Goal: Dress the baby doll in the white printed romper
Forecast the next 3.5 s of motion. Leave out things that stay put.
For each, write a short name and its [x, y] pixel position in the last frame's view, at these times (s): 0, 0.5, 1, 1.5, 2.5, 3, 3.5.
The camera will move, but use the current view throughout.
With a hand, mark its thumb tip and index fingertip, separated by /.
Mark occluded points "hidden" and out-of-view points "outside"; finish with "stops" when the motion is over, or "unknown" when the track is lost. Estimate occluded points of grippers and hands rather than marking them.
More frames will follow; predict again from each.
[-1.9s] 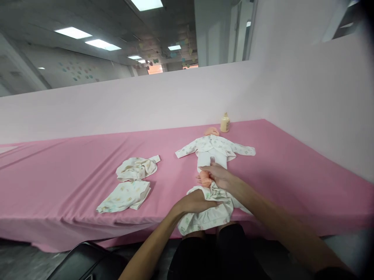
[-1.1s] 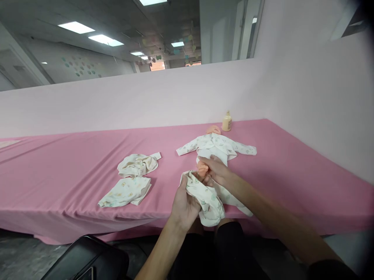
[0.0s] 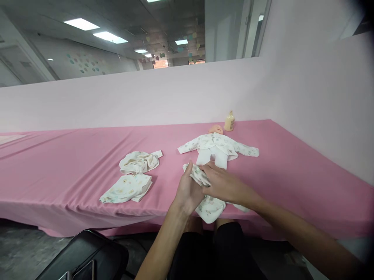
white printed baby pants: [209, 204] [208, 206] [210, 194] [213, 191] [215, 194] [233, 178] [229, 176]
left hand: [196, 161]/[212, 162] [200, 166]/[205, 167] [200, 176]/[203, 180] [199, 184]/[194, 170] [212, 179]/[225, 169] [197, 167]/[195, 166] [218, 164]/[206, 162]
right hand: [206, 187]/[200, 177] [206, 179]/[201, 179] [210, 173]/[207, 170] [209, 170]/[210, 159] [233, 199]/[231, 199] [286, 178]/[285, 176] [265, 189]/[267, 191]

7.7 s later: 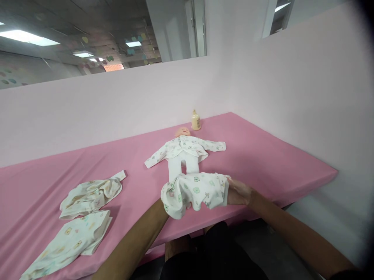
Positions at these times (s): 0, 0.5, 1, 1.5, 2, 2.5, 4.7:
white printed baby pants: [196, 191] [195, 189] [200, 187] [201, 195] [197, 189] [198, 198] [199, 209]
right hand: [224, 181]/[208, 185] [213, 176]/[205, 176] [224, 175]/[217, 171] [211, 183]/[206, 179] [217, 180]/[217, 176] [208, 184]/[202, 182] [204, 209]/[203, 199]

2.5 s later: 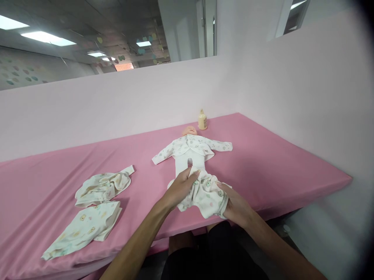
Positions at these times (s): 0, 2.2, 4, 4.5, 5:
white printed baby pants: [205, 194] [204, 205] [208, 199] [209, 192] [210, 191]
left hand: [201, 171]/[200, 179] [208, 159]/[202, 163] [212, 186]/[206, 194] [215, 211]/[212, 203] [207, 197]/[209, 196]
right hand: [215, 182]/[209, 180] [209, 205]/[208, 196] unknown

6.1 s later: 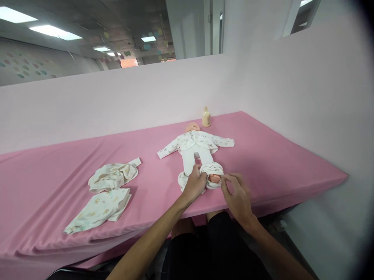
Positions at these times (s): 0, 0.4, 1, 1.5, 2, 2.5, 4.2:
white printed baby pants: [207, 173] [207, 173] [201, 180] [200, 180] [199, 170] stops
left hand: [205, 173]/[206, 169] [207, 175]/[207, 169] [185, 183]/[185, 183] [182, 183]/[177, 186] [179, 153]/[179, 161] [178, 150]/[179, 156] [174, 147]/[176, 149]
right hand: [222, 182]/[222, 176] [214, 176]/[212, 167] [217, 164]/[212, 164] [216, 169]/[220, 172] [212, 154]/[216, 157] [206, 147]/[208, 151] [182, 147]/[185, 145]

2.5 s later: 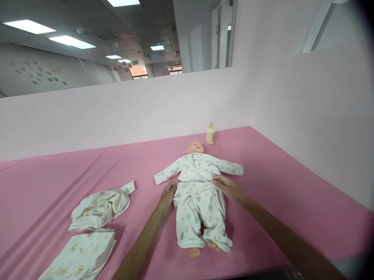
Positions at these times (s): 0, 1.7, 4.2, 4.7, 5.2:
left hand: [179, 182]/[180, 187] [174, 174]/[177, 176] [184, 169]/[184, 173] [184, 165]/[181, 171] [185, 173]/[182, 174]
right hand: [213, 182]/[214, 185] [183, 177]/[187, 174] [203, 171]/[210, 176] [192, 171]/[199, 176] [189, 165]/[201, 170]

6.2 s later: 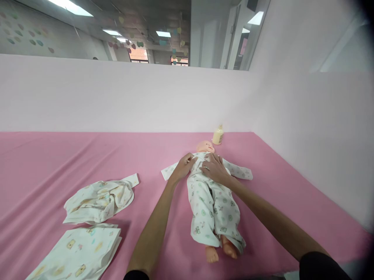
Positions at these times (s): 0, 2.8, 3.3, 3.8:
white printed baby pants: [213, 210] [211, 201] [217, 204] [212, 203]
right hand: [202, 167]/[204, 169] [230, 163]/[223, 168] unknown

